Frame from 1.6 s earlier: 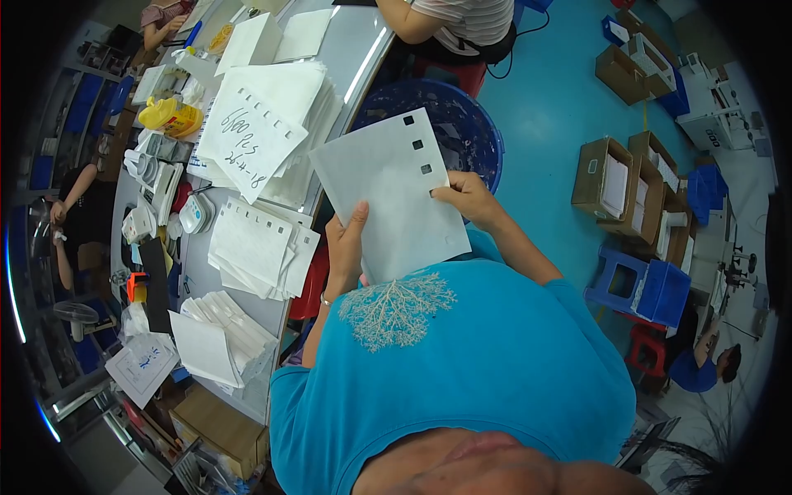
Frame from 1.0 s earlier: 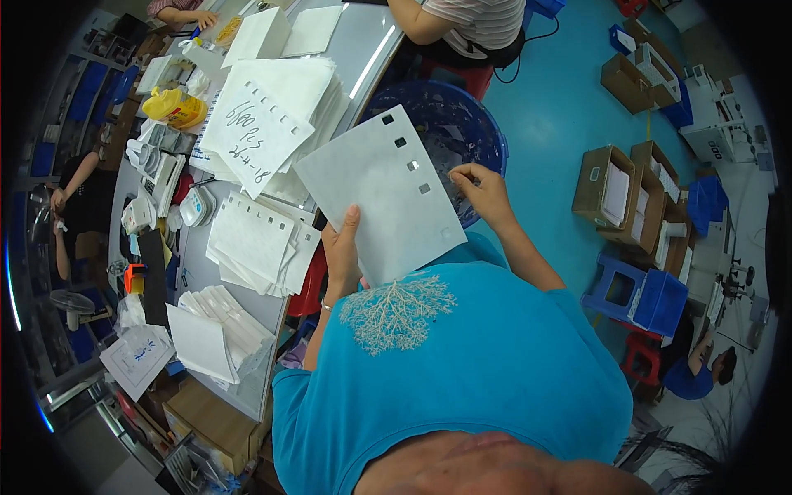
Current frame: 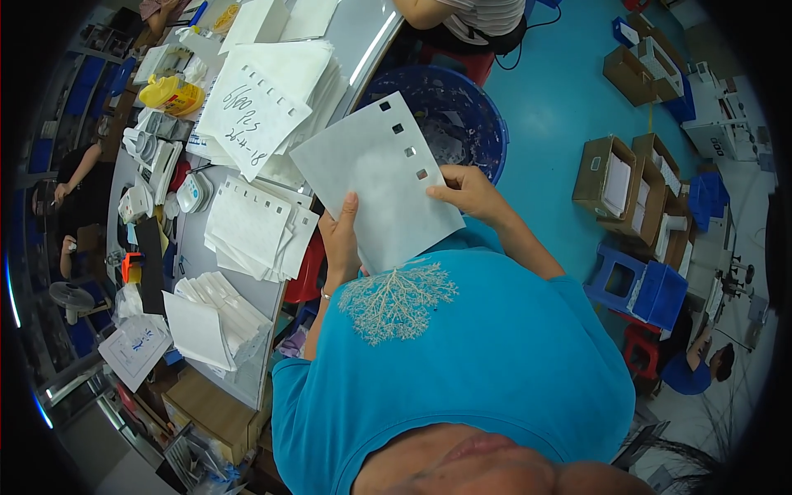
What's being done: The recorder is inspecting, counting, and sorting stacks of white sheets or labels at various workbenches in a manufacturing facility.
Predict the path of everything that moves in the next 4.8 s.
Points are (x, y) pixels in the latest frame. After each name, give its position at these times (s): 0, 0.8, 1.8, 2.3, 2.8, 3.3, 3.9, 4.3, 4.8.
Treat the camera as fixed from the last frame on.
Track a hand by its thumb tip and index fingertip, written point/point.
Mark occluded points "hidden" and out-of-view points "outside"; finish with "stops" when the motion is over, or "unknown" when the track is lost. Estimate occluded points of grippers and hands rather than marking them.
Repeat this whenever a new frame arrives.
thin stack of white die-cut sheets: (376, 181) (376, 185) (350, 186) (252, 226) (250, 220) stops
thin stack of white die-cut sheets: (196, 328) (196, 328) (196, 328) (196, 328) (196, 328) (193, 330) (193, 326) (191, 329) (221, 270)
left hand: (352, 192)/(353, 184) (350, 200)/(351, 191) (321, 203)/(318, 192) (235, 255)/(231, 247) (218, 339)/(202, 341) (228, 342)/(213, 340) (231, 341)/(216, 339) (214, 353)/(199, 342) (238, 312)/(210, 301)
right hand: (434, 192)/(428, 189) (440, 184)/(431, 185) (421, 194)/(418, 204) (410, 165)/(407, 163) (285, 223)/(282, 217) (210, 293)/(212, 286) (211, 292)/(214, 284) (191, 294)/(207, 286) (276, 240)/(265, 219)

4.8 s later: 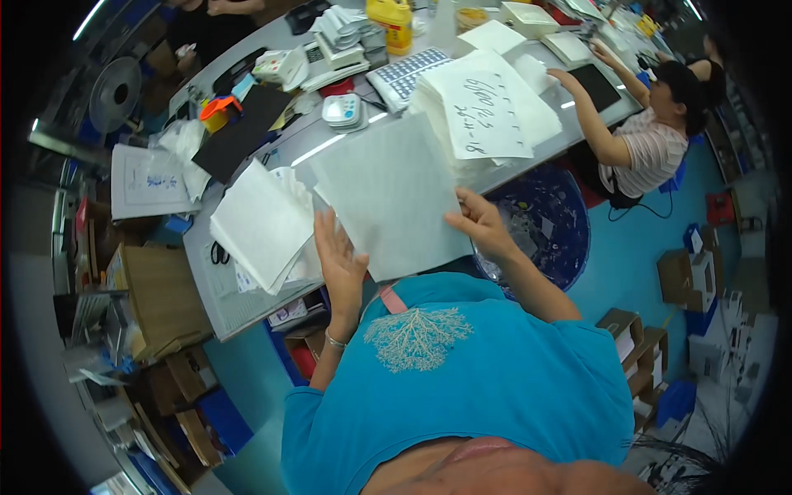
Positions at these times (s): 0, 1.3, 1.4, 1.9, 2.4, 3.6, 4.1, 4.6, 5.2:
thin stack of white die-cut sheets: (391, 198) (569, 272) (570, 268) (547, 252) (545, 259) (554, 245) (551, 241) (538, 234) (540, 230)
left hand: (374, 247)/(337, 212) (559, 256)/(548, 258) (557, 255)/(547, 256) (539, 235)/(530, 239) (542, 239)/(531, 242) (555, 224)/(545, 226) (549, 223)/(540, 224) unknown
right hand: (448, 218)/(442, 194) (612, 249)/(601, 242) (617, 244)/(605, 238) (596, 238)/(589, 232) (583, 250)/(577, 246) (577, 262)/(570, 256) (578, 263)/(570, 267) (561, 273)/(555, 268) (566, 266)/(564, 267)

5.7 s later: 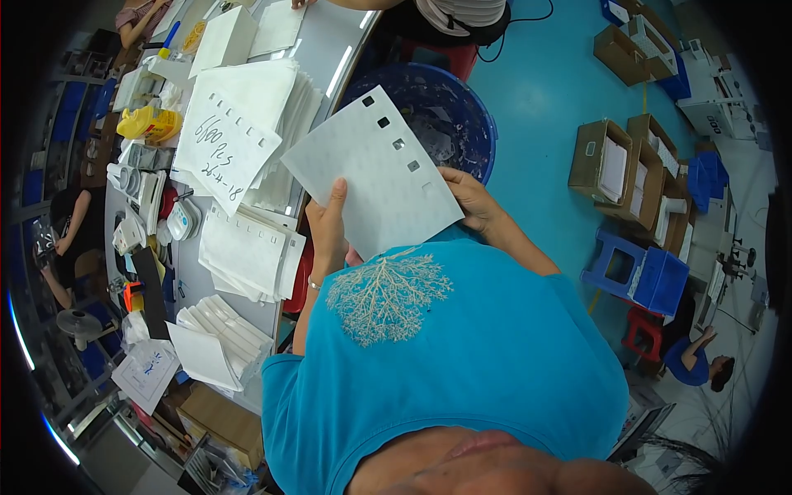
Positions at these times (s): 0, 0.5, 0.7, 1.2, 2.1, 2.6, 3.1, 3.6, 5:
thin stack of white die-cut sheets: (374, 172) (373, 171) (371, 171) (368, 173) (256, 234) (242, 245) stops
thin stack of white die-cut sheets: (202, 356) (202, 356) (202, 356) (202, 356) (202, 356) (202, 356) (202, 356) (198, 348) (220, 278)
left hand: (343, 179)/(338, 172) (339, 179)/(344, 175) (342, 181)/(345, 176) (339, 184)/(335, 177) (227, 265)/(224, 257) (222, 335)/(200, 339) (229, 351)/(210, 349) (230, 353)/(211, 347) (267, 333)/(238, 322)
right hand: (435, 173)/(422, 172) (439, 168)/(419, 170) (425, 186)/(418, 179) (437, 204)/(430, 203) (439, 159)/(419, 155) (403, 159)/(395, 159) (339, 201)/(335, 202) (341, 213)/(337, 213) (223, 262)/(226, 250)

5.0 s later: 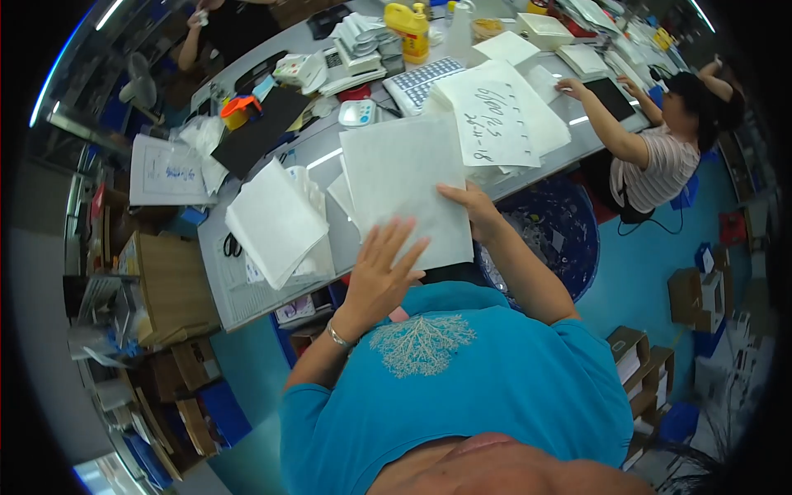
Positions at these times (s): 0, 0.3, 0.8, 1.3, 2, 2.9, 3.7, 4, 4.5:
thin stack of white die-cut sheets: (406, 189) (482, 244) (544, 285) (559, 290) (558, 273) (561, 273) (555, 261) (557, 259) (562, 255)
left hand: (414, 270)/(418, 237) (460, 252)/(453, 235) (524, 274)/(516, 269) (541, 281)/(530, 283) (544, 263)/(536, 266) (553, 259)/(542, 260) (543, 252)/(535, 249) (548, 247)/(541, 246) (552, 241)/(543, 242)
right hand: (441, 184)/(429, 178) (525, 237)/(507, 222) (612, 251)/(580, 237) (602, 270)/(594, 262) (605, 250)/(599, 241) (591, 261)/(587, 255) (591, 263)/(579, 254) (593, 253)/(586, 240) (591, 260)/(580, 252)

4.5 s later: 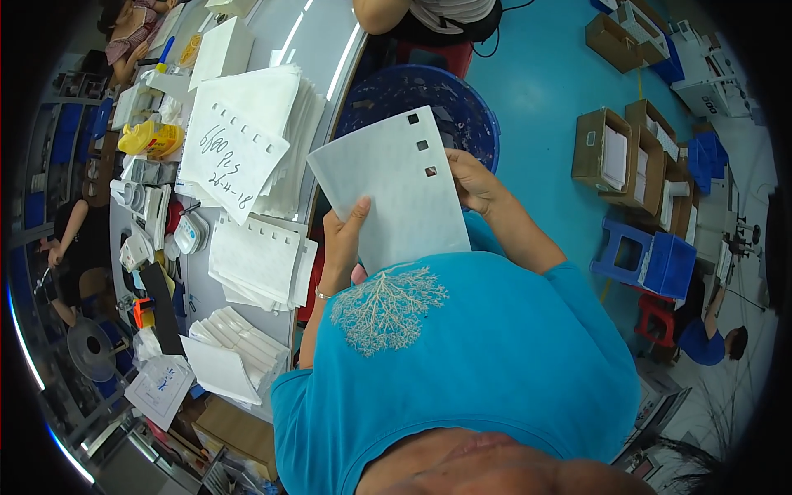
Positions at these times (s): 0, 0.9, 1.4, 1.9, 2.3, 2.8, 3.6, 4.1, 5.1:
thin stack of white die-cut sheets: (392, 188) (379, 193) (381, 192) (381, 188) (377, 183) (381, 185) (368, 188) (371, 193) (257, 263)
left hand: (363, 196)/(368, 193) (373, 227)/(371, 219) (373, 225)/(371, 218) (371, 219)/(370, 213) (369, 219)/(368, 213) (373, 217)/(373, 213) (370, 226)/(364, 217) (375, 225)/(369, 218) (259, 291)/(241, 290)
right hand: (428, 161)/(414, 159) (426, 197)/(419, 190) (424, 190)/(414, 189) (430, 175)/(427, 170) (445, 158)/(438, 151) (437, 200)/(437, 199) (442, 190)/(435, 185) (442, 209)/(440, 209) (401, 171)/(400, 165)

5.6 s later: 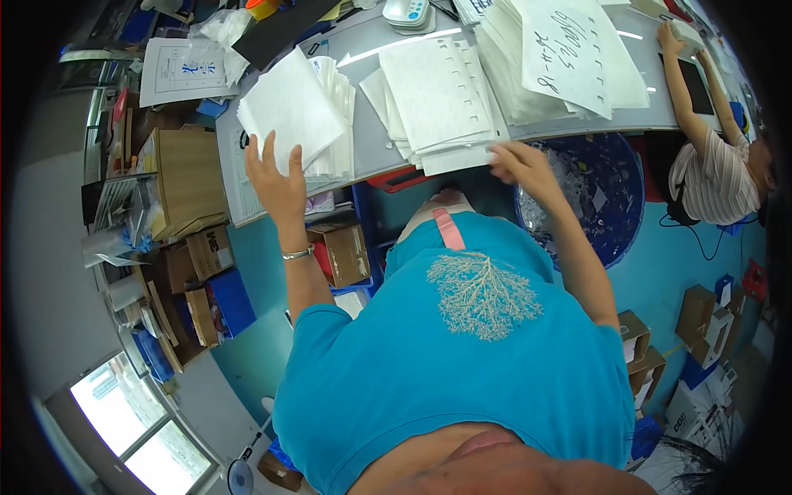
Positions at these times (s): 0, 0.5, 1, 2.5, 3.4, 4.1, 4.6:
thin stack of white die-cut sheets: (292, 111) (334, 106) (534, 159) (626, 266) (611, 244) (612, 243) (601, 234)
left hand: (298, 148)/(275, 133) (289, 172)/(264, 162) (477, 137)/(489, 140) (600, 240)/(604, 225) (587, 216)/(581, 205) (595, 215)/(590, 205) (584, 209)/(578, 198)
right hand: (497, 150)/(490, 150) (401, 128)/(397, 120) (562, 238)/(562, 223) (654, 251)/(651, 240) (647, 244)/(637, 229) (633, 248)/(625, 237) (619, 236)/(617, 231)

